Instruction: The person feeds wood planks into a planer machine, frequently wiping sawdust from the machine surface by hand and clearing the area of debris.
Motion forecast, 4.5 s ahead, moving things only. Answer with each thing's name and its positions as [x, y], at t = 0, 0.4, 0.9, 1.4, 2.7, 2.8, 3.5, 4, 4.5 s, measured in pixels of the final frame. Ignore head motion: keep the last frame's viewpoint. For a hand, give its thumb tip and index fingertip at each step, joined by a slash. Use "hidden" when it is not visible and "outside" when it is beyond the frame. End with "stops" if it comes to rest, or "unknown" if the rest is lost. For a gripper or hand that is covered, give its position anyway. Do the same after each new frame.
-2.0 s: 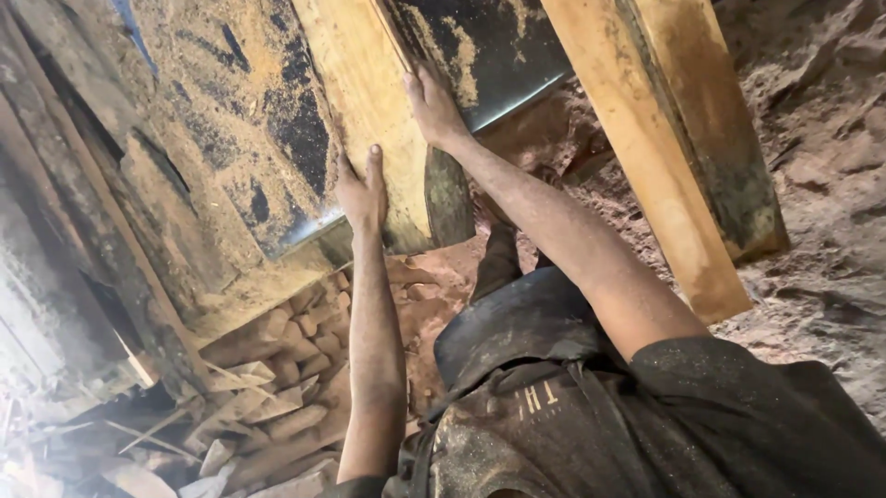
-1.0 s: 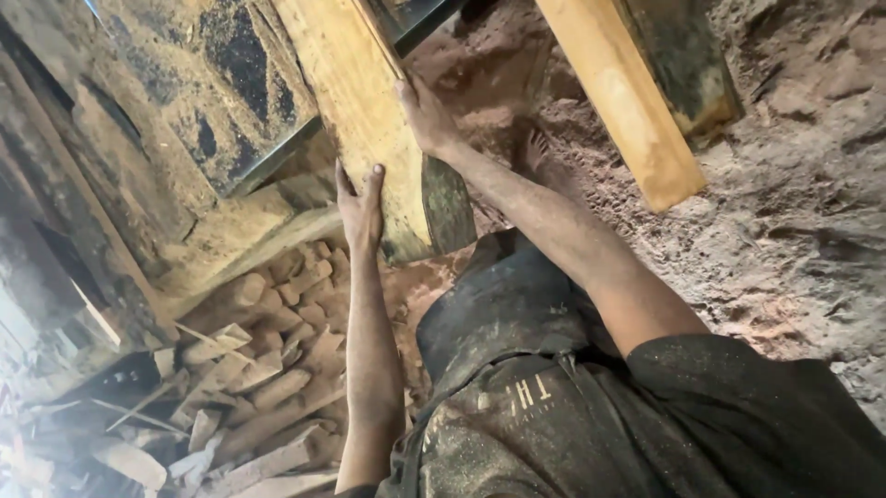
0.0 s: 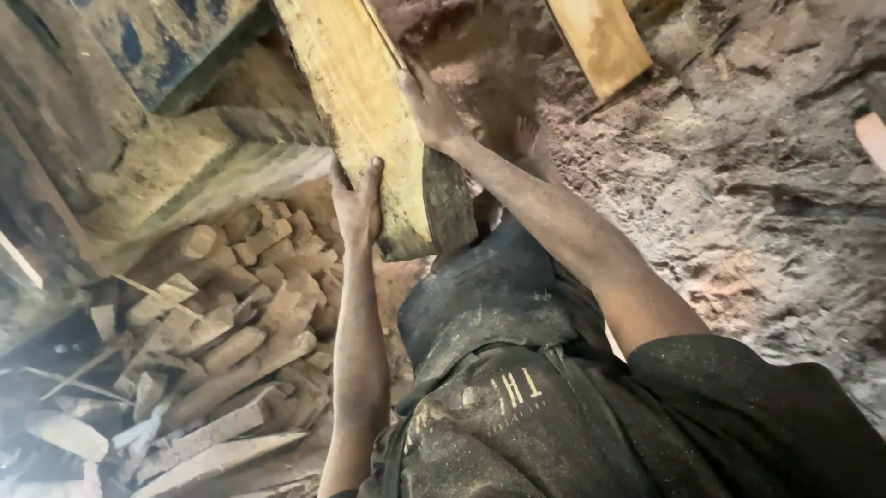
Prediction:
wide yellow wood slab with bark edge: [368, 122] [383, 116] [346, 102] [276, 13] hidden hidden hidden hidden hidden
left hand: [378, 159]/[347, 143] [387, 174]/[354, 157] [353, 170]/[334, 158] [263, 55]/[245, 50] [434, 92]/[432, 59] [377, 98]/[370, 70] [132, 47]/[114, 26] outside outside
right hand: [402, 73]/[403, 56] [419, 89]/[421, 68] [476, 10]/[475, 20] [461, 120]/[496, 81] [583, 20]/outside outside [272, 1]/outside outside outside

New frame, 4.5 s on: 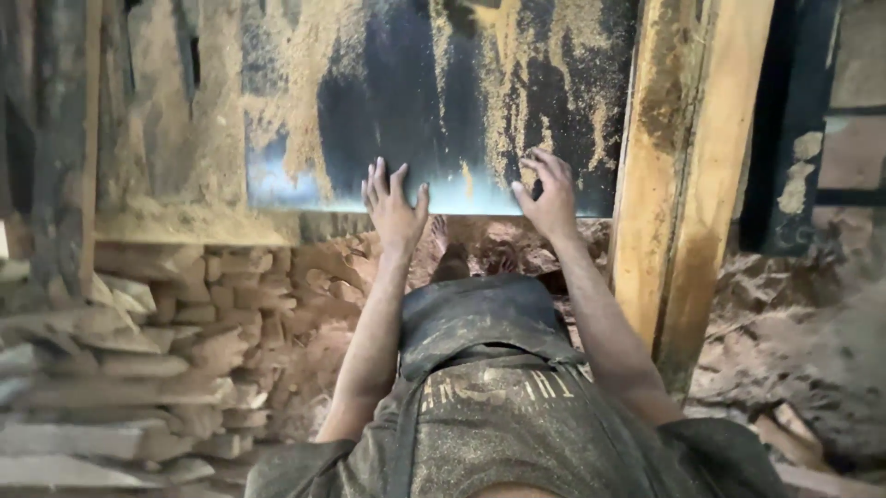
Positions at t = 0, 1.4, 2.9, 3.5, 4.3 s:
wide yellow wood slab with bark edge: hidden [513, 104] [496, 207] [505, 224] [477, 257]
pale wood strip with red mark and dark pointed tip: hidden [579, 95] [557, 204] [558, 196] [580, 253]
left hand: [424, 187]/[402, 166] [519, 95]/[482, 79] [490, 210]/[464, 184] [493, 250]/[468, 222] [460, 296]/[443, 276]
right hand: [515, 184]/[525, 162] [554, 66]/[570, 52] [537, 178]/[546, 166] [540, 221]/[550, 207] [607, 401]/[653, 363]

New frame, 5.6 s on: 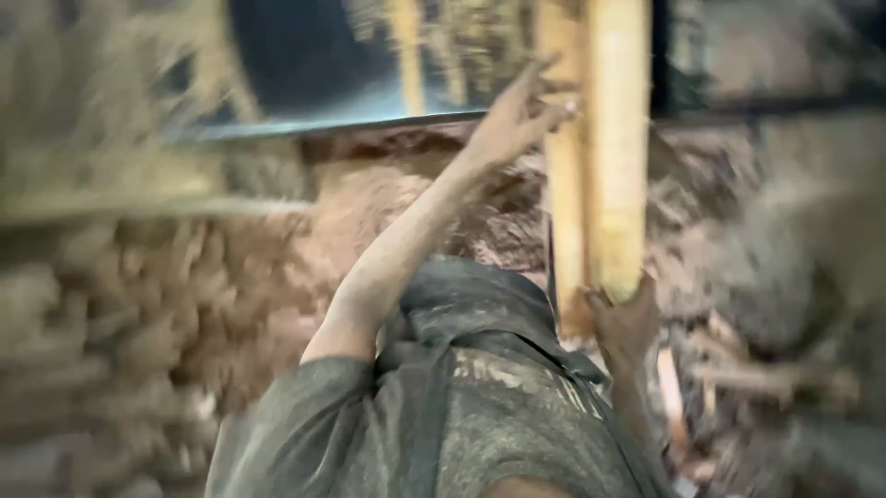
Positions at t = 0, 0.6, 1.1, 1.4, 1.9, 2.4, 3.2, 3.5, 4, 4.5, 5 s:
wide yellow wood slab with bark edge: hidden hidden hidden outside outside outside outside outside outside [349, 20] [354, 53]
pale wood strip with red mark and dark pointed tip: [619, 145] outside outside stops
golden yellow wood strip: hidden hidden hidden hidden hidden hidden outside outside outside [384, 3] [382, 25]
left hand: [564, 108]/[550, 55] [235, 119]/[231, 108] [177, 17]/[174, 26] outside/[160, 10] outside outside outside outside [326, 2]/outside [358, 39]/[327, 38] [377, 121]/[343, 108]
right hand: [586, 291]/[634, 274] [458, 124]/[504, 96] [351, 48]/outside [257, 63]/outside outside outside outside outside [347, 1]/[358, 1] [382, 26]/[380, 26] [400, 116]/[408, 104]

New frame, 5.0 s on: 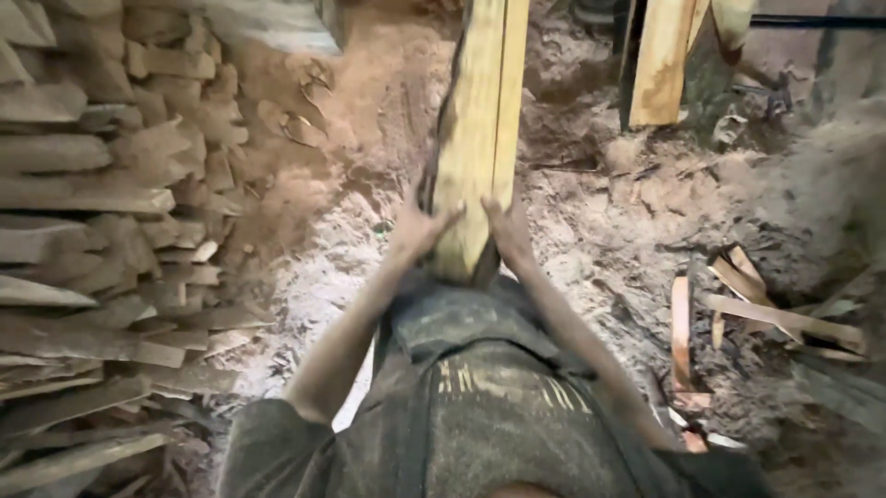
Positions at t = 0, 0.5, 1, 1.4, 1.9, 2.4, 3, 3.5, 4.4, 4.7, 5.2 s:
wide yellow wood slab with bark edge: [471, 138] [462, 132] outside stops
golden yellow wood strip: [509, 125] [551, 186] [557, 218] [868, 289] [823, 173] outside outside outside stops
left hand: [467, 204]/[437, 165] [452, 203]/[433, 182] [556, 91]/[521, 39] [710, 127]/[699, 63] [753, 33]/outside outside [517, 96]/[524, 75] [558, 93]/[557, 84] [115, 123]/outside [88, 86]/outside [366, 155]/[305, 137]
right hand: [488, 191]/[498, 170] [544, 284]/[569, 263] [528, 364]/[563, 354] [572, 362]/[614, 366] [691, 189]/[789, 170] [647, 157]/[743, 120] [714, 110]/[828, 77] [718, 122]/[821, 93] [560, 91]/[599, 18] [577, 83]/[620, 23] [584, 53]/outside

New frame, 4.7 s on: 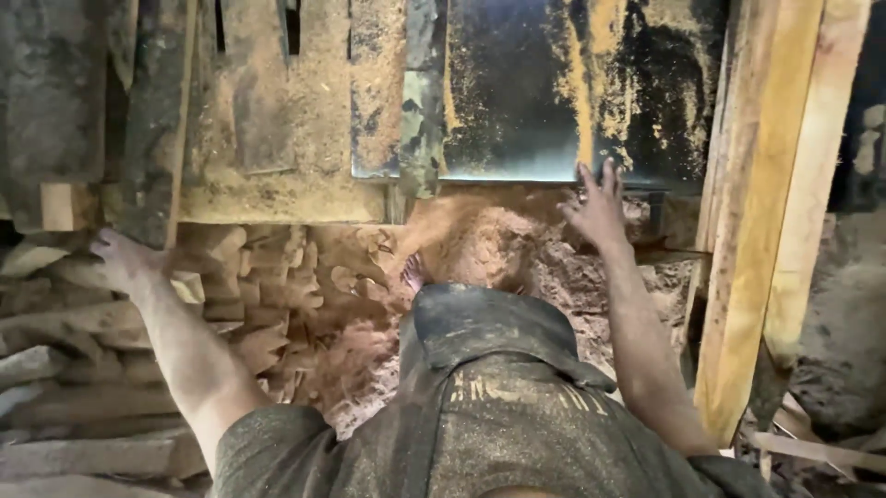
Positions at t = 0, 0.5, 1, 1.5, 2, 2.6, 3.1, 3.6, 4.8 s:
wide yellow wood slab with bark edge: [434, 113] [434, 113] [434, 113] [434, 113] [434, 113] [434, 113] outside [591, 2] [595, 173]
long dark bark-covered offcut: [156, 122] [345, 156] [349, 144] [366, 90] [403, 36] [403, 36] [403, 36] [403, 36] hidden
left hand: [186, 251]/[104, 235] [397, 280]/[347, 271] [338, 283]/[294, 252] [408, 158]/[385, 120] [509, 71]/[489, 41] outside outside [598, 25]/outside [587, 200]/[547, 179]
right hand: [559, 209]/[583, 165] [560, 187]/[577, 142] [559, 196]/[580, 153] [550, 175]/[560, 135] [597, 119]/[607, 108] [661, 6]/[654, 19] [586, 9]/outside [573, 46]/[594, 38] [596, 211]/[587, 206]

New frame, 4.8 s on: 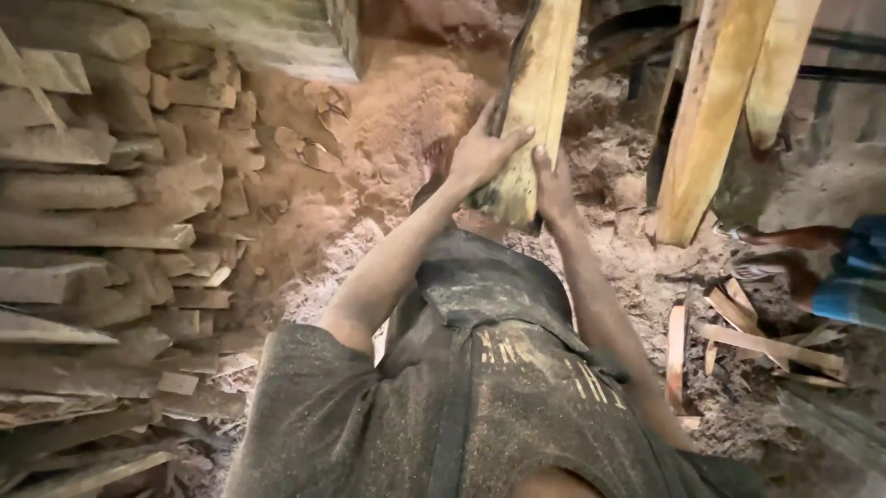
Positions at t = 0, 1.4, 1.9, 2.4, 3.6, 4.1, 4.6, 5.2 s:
wide yellow wood slab with bark edge: [533, 108] outside outside stops
light yellow wood strip: [559, 104] [573, 70] [685, 129] [876, 163] outside stops
left hand: [530, 133]/[492, 94] outside [635, 122]/[626, 70] outside outside outside outside outside
right hand: [539, 147]/[533, 137] [545, 288]/[578, 273] [528, 341]/[564, 338] [667, 261]/[721, 254] outside outside outside outside

